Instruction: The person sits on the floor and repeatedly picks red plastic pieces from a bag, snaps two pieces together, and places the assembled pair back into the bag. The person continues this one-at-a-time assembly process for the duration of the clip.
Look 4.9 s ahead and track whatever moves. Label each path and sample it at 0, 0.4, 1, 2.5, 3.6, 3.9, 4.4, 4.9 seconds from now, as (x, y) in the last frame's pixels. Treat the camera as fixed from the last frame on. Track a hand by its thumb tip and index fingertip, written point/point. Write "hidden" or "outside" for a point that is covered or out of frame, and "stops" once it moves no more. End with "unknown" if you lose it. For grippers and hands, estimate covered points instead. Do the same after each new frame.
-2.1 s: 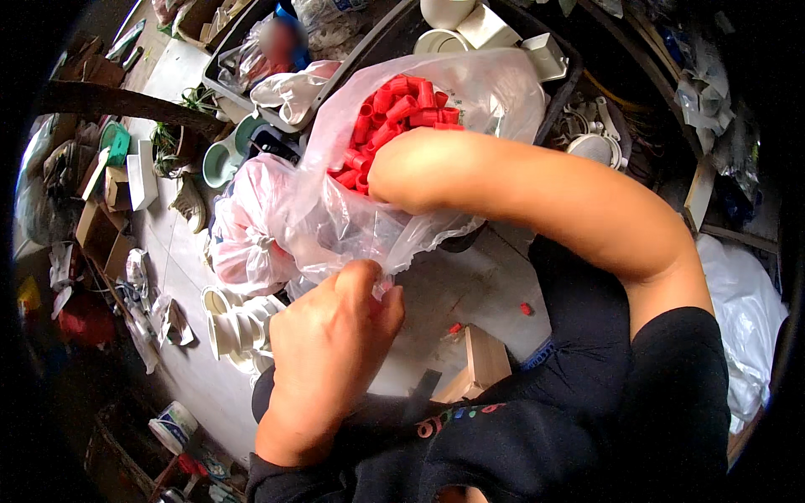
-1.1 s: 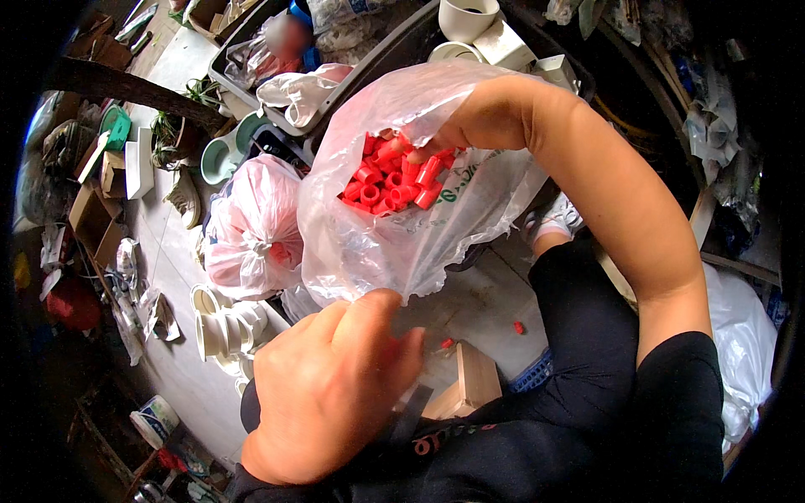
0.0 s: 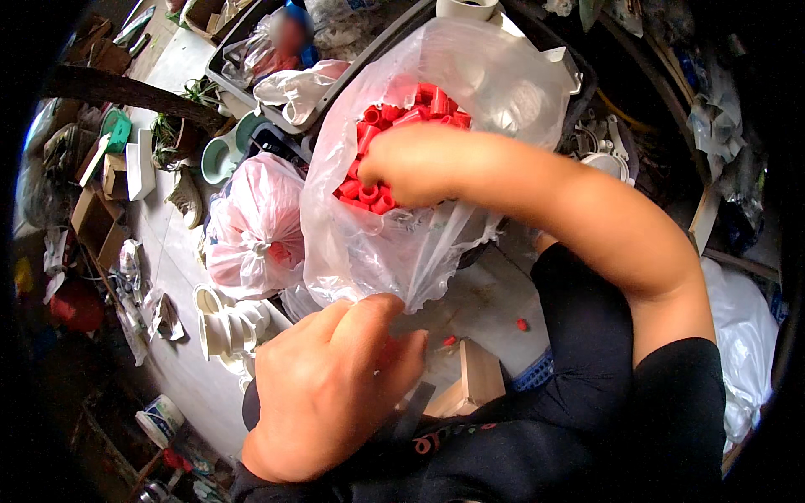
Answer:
translucent plastic bag of red fittings: (409, 170) (405, 173) (399, 175) (396, 202) (414, 183) (410, 183) (410, 186) (404, 187)
left hand: (398, 343)/(387, 315) (401, 343)/(391, 316) (400, 345)/(384, 324) (257, 274)/(243, 269) (347, 353)/(341, 347) (364, 357)/(356, 349) (359, 361)/(358, 353) (361, 360)/(365, 350)
right hand: (402, 181)/(383, 180) (411, 105)/(395, 99) (459, 170)/(457, 175) (458, 324)/(448, 319) (390, 117)/(392, 114) (389, 156)/(391, 153) (409, 147)/(379, 136) (460, 120)/(449, 107)

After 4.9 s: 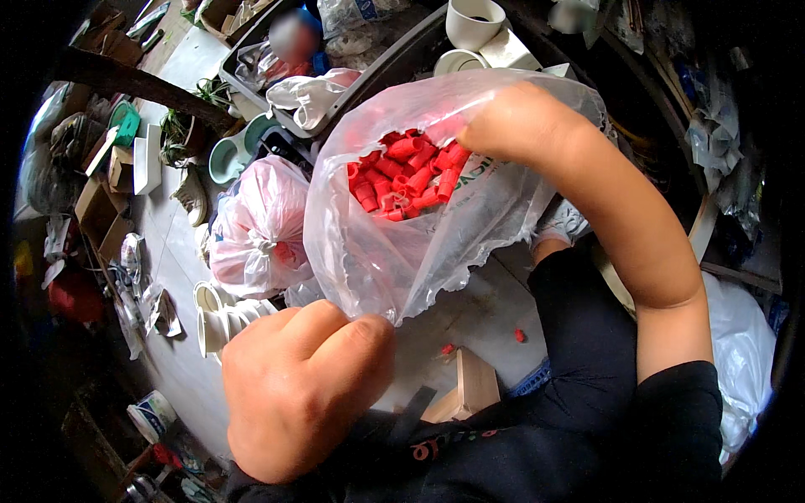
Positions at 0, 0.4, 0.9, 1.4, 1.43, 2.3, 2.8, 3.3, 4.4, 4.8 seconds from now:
translucent plastic bag of red fittings: (415, 189) (409, 196) (411, 198) (410, 201) (409, 201) (394, 199) (400, 205) (393, 201) (395, 203) (388, 206)
left hand: (365, 352)/(370, 341) (370, 356)/(374, 349) (374, 357)/(374, 350) (370, 358)/(376, 347) (371, 358)/(374, 349) (363, 351)/(370, 337) (363, 355)/(358, 345) (370, 344)/(355, 338) (387, 335)/(365, 330) (383, 340)/(362, 334)
right hand: (468, 130)/(458, 117) (414, 166)/(404, 158) (413, 154)/(391, 139) (399, 163)/(383, 146) (397, 168)/(383, 153) (389, 159)/(376, 154) (428, 153)/(412, 148) (426, 143)/(415, 135) (475, 183)/(469, 180) (426, 151)/(419, 146)

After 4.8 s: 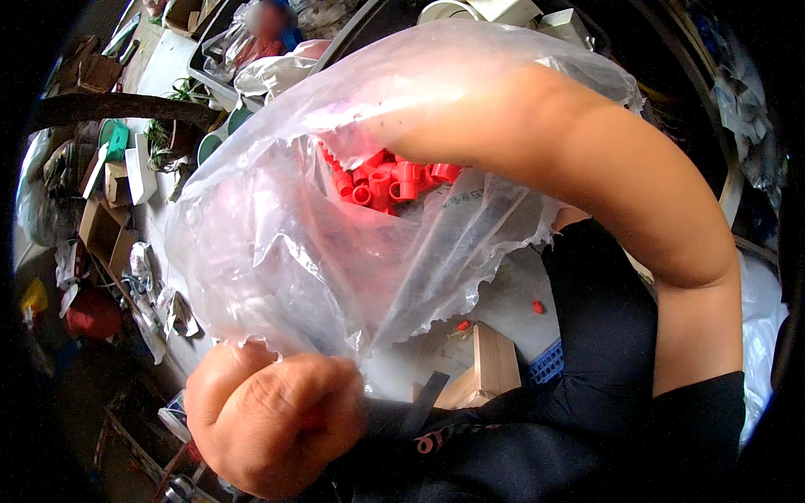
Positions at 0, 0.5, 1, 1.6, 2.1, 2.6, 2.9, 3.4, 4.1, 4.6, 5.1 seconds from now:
translucent plastic bag of red fittings: (365, 195) (357, 189) (396, 178) (351, 185) (387, 183) (416, 130) stops
handful of red plastic pipe couplings: hidden hidden hidden hidden hidden (401, 379) outside outside outside outside outside
short red plastic threaded fitting: (318, 412) (318, 411) (319, 411) (314, 402) (357, 454) (386, 483) (399, 495) outside outside outside outside
left hand: (350, 379)/(320, 377) (344, 377)/(325, 370) (348, 378)/(328, 371) (335, 364)/(328, 363) (345, 364)/(338, 357) (354, 467)/(373, 428) outside/(414, 474) outside outside outside outside/(363, 502)
right hand: (403, 123)/(397, 117) (338, 170)/(333, 163) (396, 116)/(389, 106) (333, 194)/(328, 183) (321, 155)/(319, 153) (313, 366)/(348, 362) outside outside outside outside outside

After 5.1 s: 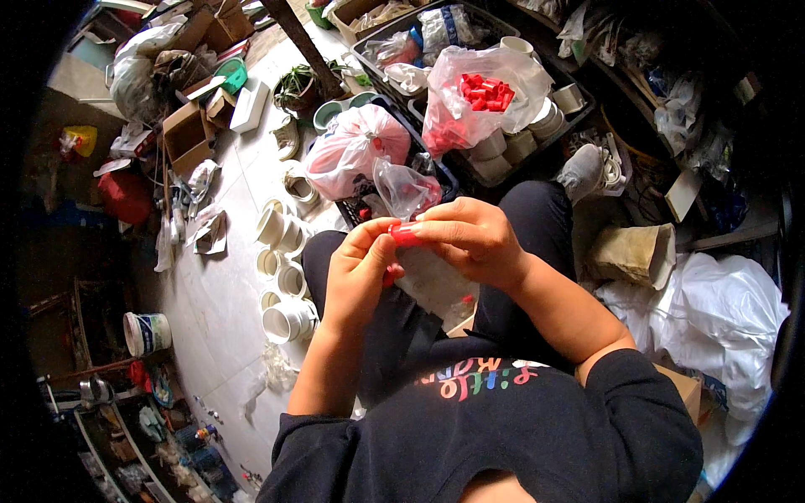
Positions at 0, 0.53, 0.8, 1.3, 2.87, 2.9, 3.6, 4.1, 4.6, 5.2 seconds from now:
handful of red plastic pipe couplings: (410, 234) (423, 220) (409, 225) (431, 220) (430, 217) (425, 217) (422, 218) (424, 219) (437, 208) (534, 113)
short red plastic threaded fitting: (396, 234) (395, 226) (394, 226) (393, 221) (401, 217) (399, 217) (401, 219) (402, 218) (405, 269) (400, 258)
left hand: (390, 235)/(398, 225) (393, 241)/(388, 215) (390, 233)/(384, 209) (386, 224)/(384, 202) (396, 222)/(395, 202) (396, 223)/(395, 202) (396, 223)/(398, 203) (399, 224)/(398, 204) (405, 228)/(407, 207) (386, 251)/(394, 233)
right hand: (424, 244)/(416, 231) (421, 228)/(415, 218) (413, 238)/(414, 211) (417, 230)/(425, 193) (426, 234)/(423, 209) (425, 237)/(423, 214) (422, 232)/(426, 213) (425, 228)/(428, 225) (442, 204)/(454, 207) (527, 87)/(520, 82)

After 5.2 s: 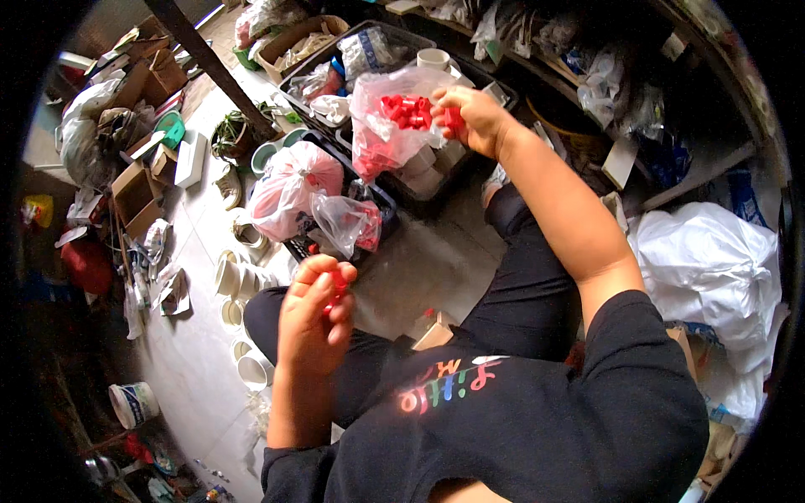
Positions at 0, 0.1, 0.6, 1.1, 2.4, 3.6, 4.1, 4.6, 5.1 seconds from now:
handful of red plastic pipe couplings: (449, 121) (455, 118) (427, 137) hidden (382, 218) (360, 228) (354, 230) (356, 234) (353, 223)
short red plastic threaded fitting: (337, 284) (331, 342) hidden hidden (350, 253) (342, 235) (347, 235) (347, 239) (333, 237)
left hand: (323, 281)/(328, 262) (309, 337)/(321, 313) outside outside (351, 261)/(345, 228) (344, 245)/(331, 219) (349, 246)/(346, 225) (348, 250)/(345, 227) (342, 246)/(328, 221)
right hand: (438, 98)/(432, 94) (444, 97)/(437, 91) (418, 124)/(408, 110) (410, 156)/(397, 134) (387, 231)/(373, 213) (382, 234)/(365, 219) (375, 230)/(363, 217) (376, 232)/(359, 217) (359, 218)/(354, 213)

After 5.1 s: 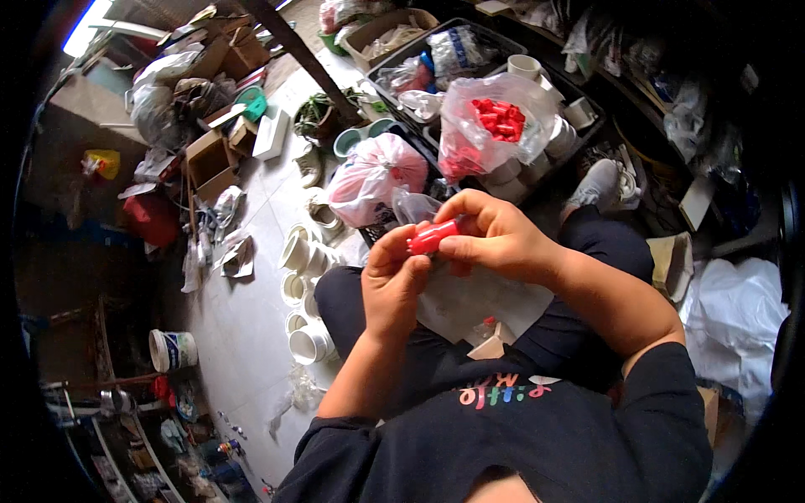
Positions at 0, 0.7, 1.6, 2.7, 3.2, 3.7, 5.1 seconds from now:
handful of red plastic pipe couplings: (438, 235) (443, 236) (446, 244) (439, 237) (446, 224) (440, 235) (517, 167)
short red plastic threaded fitting: (414, 244) (418, 244) (408, 264) (404, 268) (400, 267) (416, 239) (498, 179)
left hand: (422, 254)/(411, 226) (428, 260)/(414, 229) (436, 267)/(421, 236) (433, 268)/(420, 244) (425, 256)/(411, 232) (433, 251)/(419, 220) (503, 189)/(499, 169)
right hand: (445, 233)/(439, 224) (441, 242)/(439, 203) (446, 245)/(437, 213) (447, 245)/(436, 214) (444, 248)/(440, 221) (452, 253)/(453, 224) (521, 172)/(525, 167)

